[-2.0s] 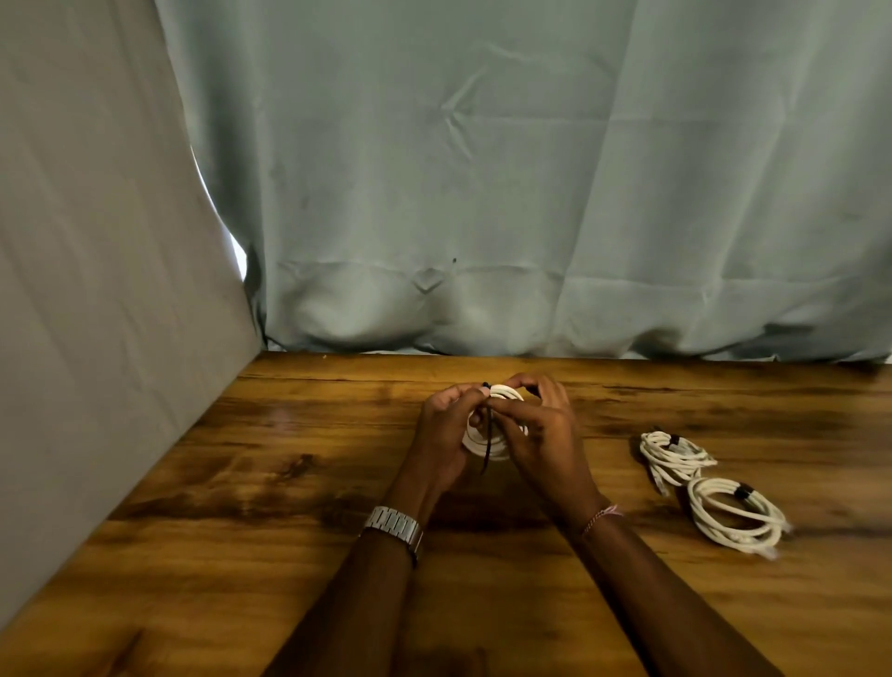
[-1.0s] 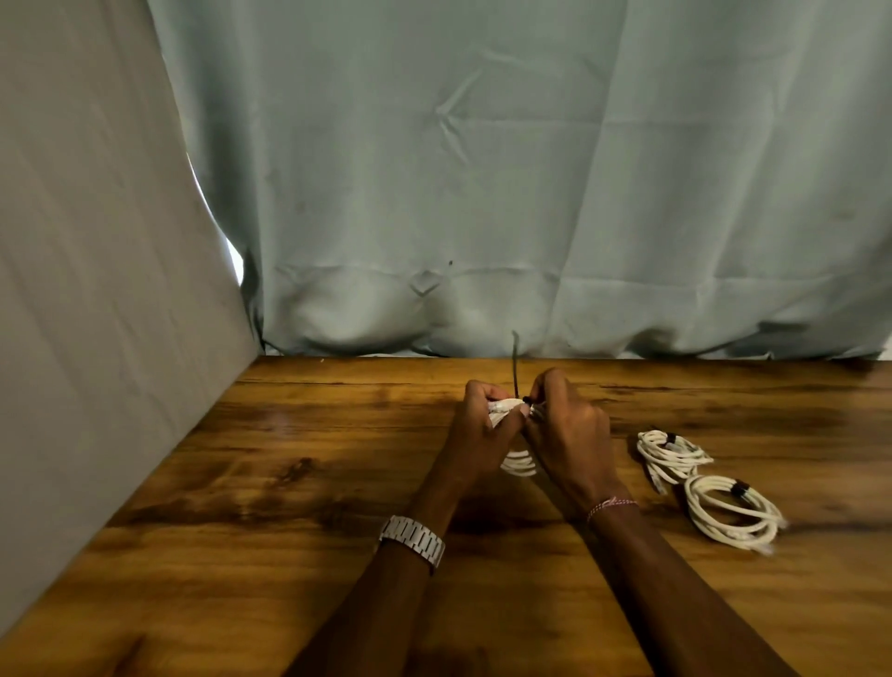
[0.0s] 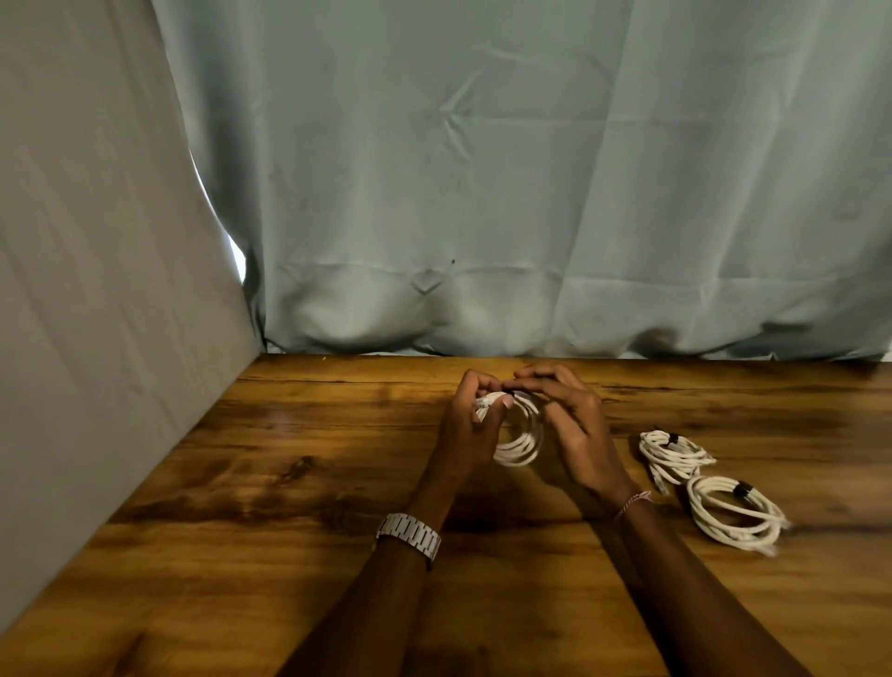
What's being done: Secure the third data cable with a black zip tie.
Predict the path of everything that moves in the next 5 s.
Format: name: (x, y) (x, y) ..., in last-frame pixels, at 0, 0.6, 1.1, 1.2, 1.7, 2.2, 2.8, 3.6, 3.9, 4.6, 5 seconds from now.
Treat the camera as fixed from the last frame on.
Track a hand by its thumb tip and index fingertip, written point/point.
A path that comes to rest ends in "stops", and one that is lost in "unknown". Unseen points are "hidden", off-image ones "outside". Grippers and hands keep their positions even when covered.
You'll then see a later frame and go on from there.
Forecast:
coiled white data cable: (509, 427) (507, 424) (501, 428) (501, 428) (509, 435) (502, 429) (499, 435) (491, 436) (490, 434) (487, 439) (493, 441)
black zip tie: (510, 392) (503, 391) (504, 394) (504, 393) (515, 401) (507, 388) (508, 396) (504, 400) (501, 399) (501, 407) (506, 417)
left hand: (507, 395)/(499, 393) (496, 395)/(493, 390) (499, 399)/(495, 390) (501, 399)/(497, 391) (510, 404)/(509, 399) (496, 399)/(498, 394) (500, 400)/(506, 396) (495, 407)/(499, 397) (491, 404)/(495, 395) (494, 412)/(497, 400) (503, 423)/(502, 408)
right hand: (543, 398)/(512, 384) (509, 410)/(519, 422) (505, 414)/(515, 414) (505, 412)/(517, 413) (510, 405)/(546, 387) (508, 413)/(512, 392) (516, 391)/(513, 390) (516, 395)/(514, 384) (517, 407)/(512, 397) (515, 411)/(510, 409) (524, 422)/(517, 417)

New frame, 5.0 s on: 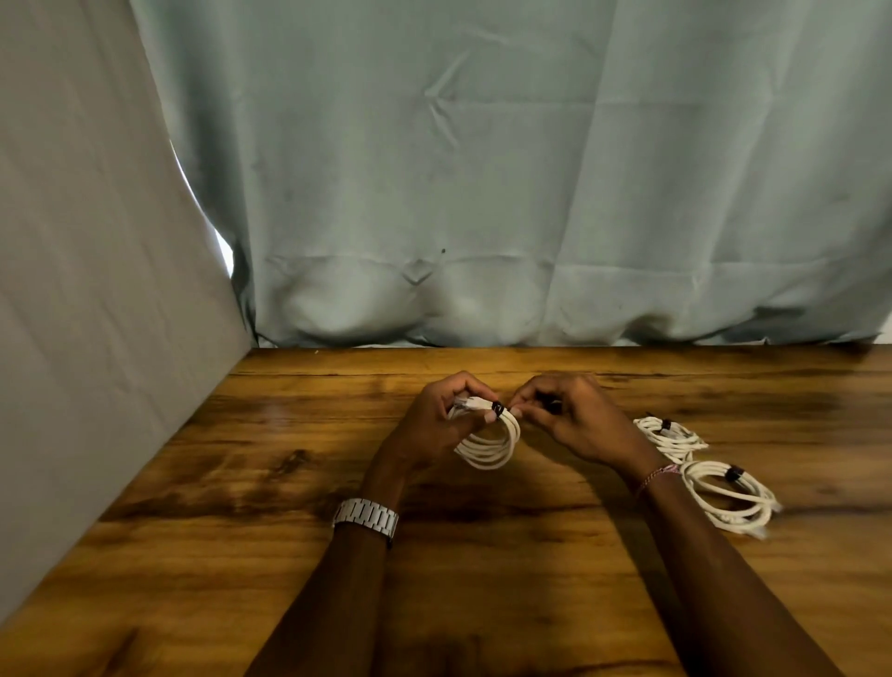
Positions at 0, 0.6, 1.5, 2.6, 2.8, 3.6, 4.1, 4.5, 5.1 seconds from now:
coiled white data cable: (485, 431) (494, 417) (494, 404) (495, 398) (498, 399) (501, 400) (502, 400) (502, 409) (495, 412)
left hand: (494, 413)/(494, 398) (503, 421)/(504, 400) (500, 415)/(491, 380) (498, 407)/(492, 380) (500, 409)/(498, 382) (495, 405)/(500, 385) (490, 410)/(495, 386) (503, 411)/(497, 383) (491, 420)/(487, 396)

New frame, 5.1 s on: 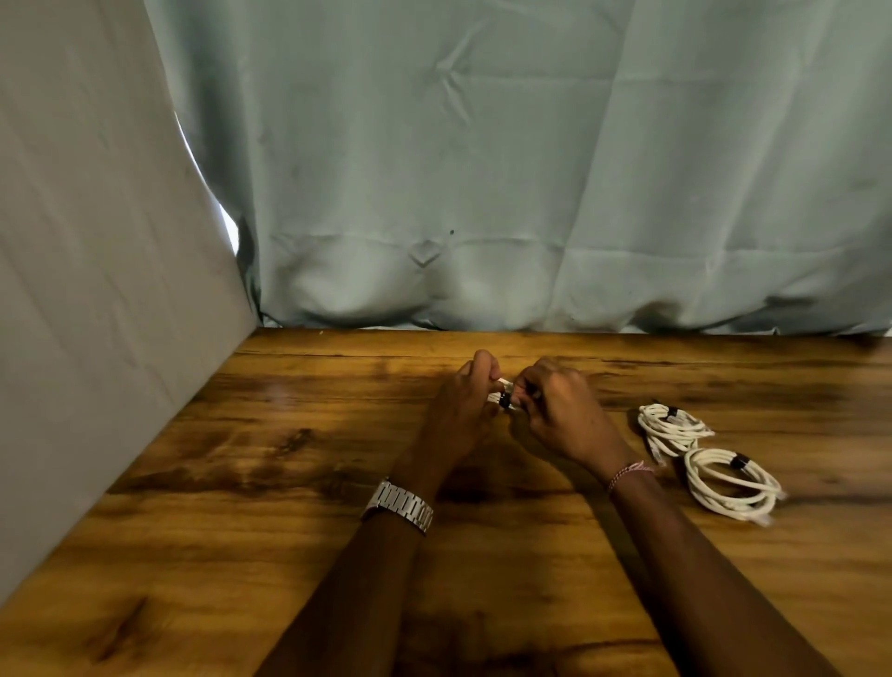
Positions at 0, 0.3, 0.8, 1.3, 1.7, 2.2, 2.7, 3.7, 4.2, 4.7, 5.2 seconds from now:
black zip tie: (505, 399) (510, 396) (507, 390) (511, 392) (517, 396) (520, 402) (518, 396) (523, 406) (519, 394) (518, 401) (515, 391)
left hand: (497, 404)/(495, 379) (516, 396)/(495, 378) (497, 398)/(496, 377) (502, 399)/(496, 374) (509, 402)/(501, 380) (512, 406)/(507, 382) (509, 402)/(500, 376) (526, 401)/(509, 379) (514, 400)/(501, 374) (516, 401)/(506, 376) (509, 398)/(501, 375)
right hand: (524, 397)/(516, 401) (532, 394)/(520, 398) (520, 389)/(518, 392) (527, 387)/(522, 382) (530, 389)/(528, 390) (532, 394)/(530, 398) (532, 387)/(531, 390) (518, 392)/(523, 392) (529, 391)/(520, 386) (522, 394)/(535, 404) (524, 387)/(523, 392)

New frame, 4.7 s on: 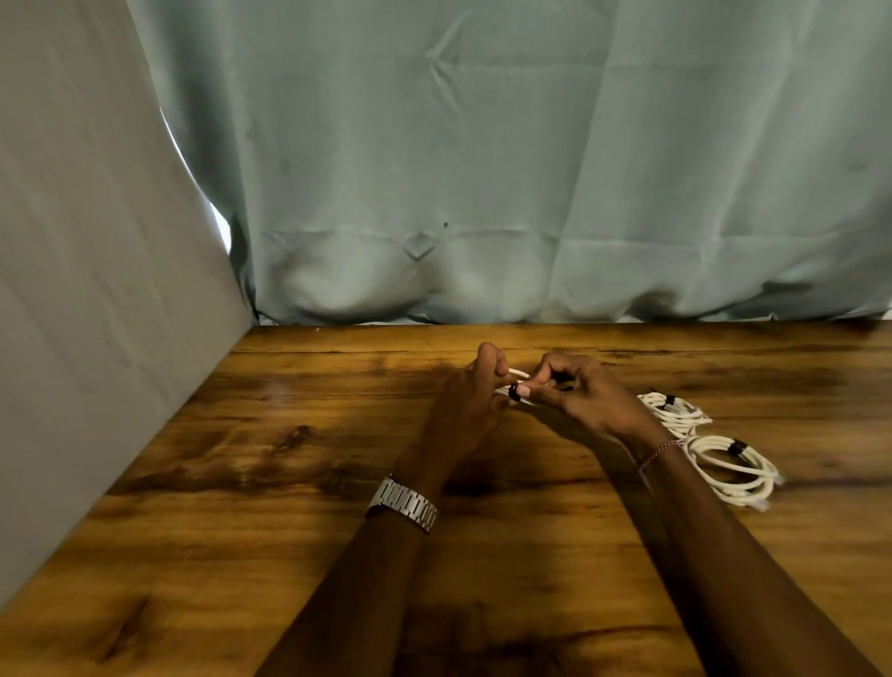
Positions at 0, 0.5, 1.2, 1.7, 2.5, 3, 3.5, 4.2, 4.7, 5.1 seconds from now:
coiled white data cable: (511, 387) (502, 379) (505, 355) (486, 372) (483, 403) (480, 399) (478, 402) (476, 407) stops
black zip tie: (514, 392) (511, 383) (509, 372) (496, 382) (488, 395) (485, 393) (480, 391) (475, 399) (471, 390) (468, 391)
left hand: (513, 392)/(502, 368) (506, 390)/(497, 367) (500, 375)/(499, 364) (469, 345)/(444, 319) (458, 336)/(465, 388) (450, 336)/(463, 385) (448, 337)/(463, 384) (451, 333)/(462, 389) (438, 332)/(455, 379) (441, 330)/(452, 379)
right hand: (518, 386)/(531, 395) (520, 379)/(520, 383) (513, 376)/(513, 373) (508, 385)/(505, 375) (504, 393)/(504, 391) (491, 386)/(496, 388) (494, 389)/(494, 388) (488, 395)/(489, 399) (482, 386)/(487, 392) (485, 385)/(474, 369)

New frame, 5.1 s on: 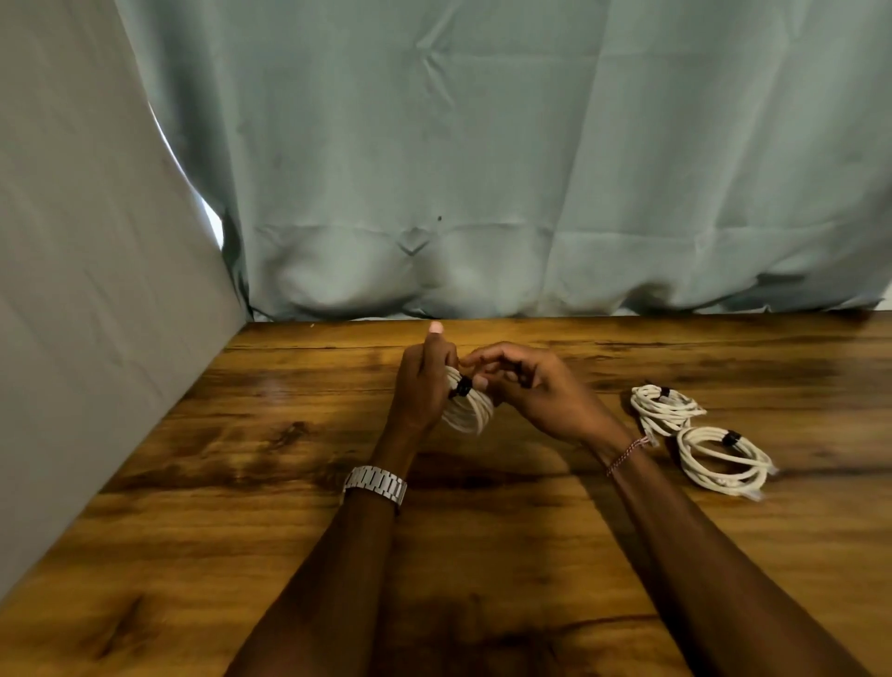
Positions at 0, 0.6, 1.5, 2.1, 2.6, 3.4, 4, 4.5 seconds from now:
coiled white data cable: (467, 402) (471, 416) (472, 416) (468, 395) (460, 385) (480, 368) (478, 379) (478, 387)
black zip tie: (463, 385) (475, 402) (474, 395) (472, 386) (479, 367) (488, 340) (488, 349) (486, 356)
left hand: (435, 324)/(447, 373) (455, 334)/(461, 382) (455, 335)/(469, 374) (439, 329)/(454, 382) (417, 325)/(446, 374) (477, 349)/(456, 353) (464, 368)/(474, 371) (463, 377)/(475, 381)
right hand: (480, 379)/(468, 363) (476, 388)/(476, 388) (468, 372)/(469, 367) (480, 374)/(475, 381) (466, 370)/(460, 372) (497, 363)/(501, 349) (494, 367)/(495, 362) (498, 366)/(495, 361)

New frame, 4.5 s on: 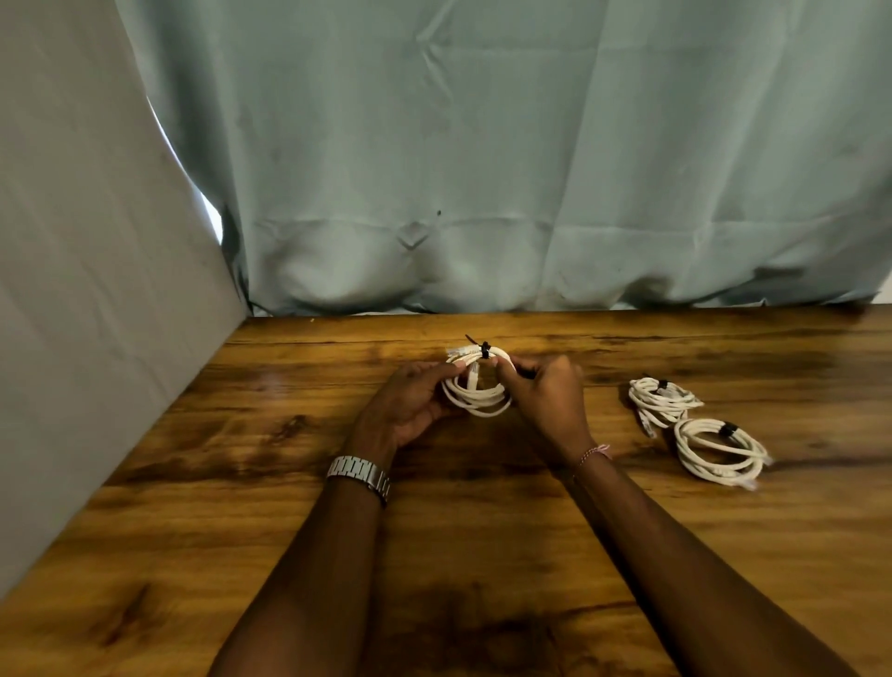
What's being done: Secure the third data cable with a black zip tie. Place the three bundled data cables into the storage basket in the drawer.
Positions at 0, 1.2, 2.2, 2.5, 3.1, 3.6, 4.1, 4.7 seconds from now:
coiled white data cable: (478, 380) (489, 373) (491, 371) (497, 360) (473, 359) (533, 381) (576, 436) (604, 448)
black zip tie: (485, 349) (492, 344) (496, 342) (512, 334) (487, 334) (548, 354) (599, 429) hidden
left hand: (463, 370)/(475, 374) (465, 366)/(459, 366) (462, 351)/(456, 362) (466, 350)/(468, 348) (452, 353)/(459, 349) (501, 369)/(504, 367) (558, 410)/(548, 412) (687, 380)/(646, 387)
right hand: (497, 359)/(494, 354) (506, 349)/(507, 344) (510, 350)/(511, 349) (527, 342)/(522, 348) (495, 354)/(499, 341) (559, 375)/(568, 373) (615, 431)/(623, 483) (740, 426)/(751, 438)

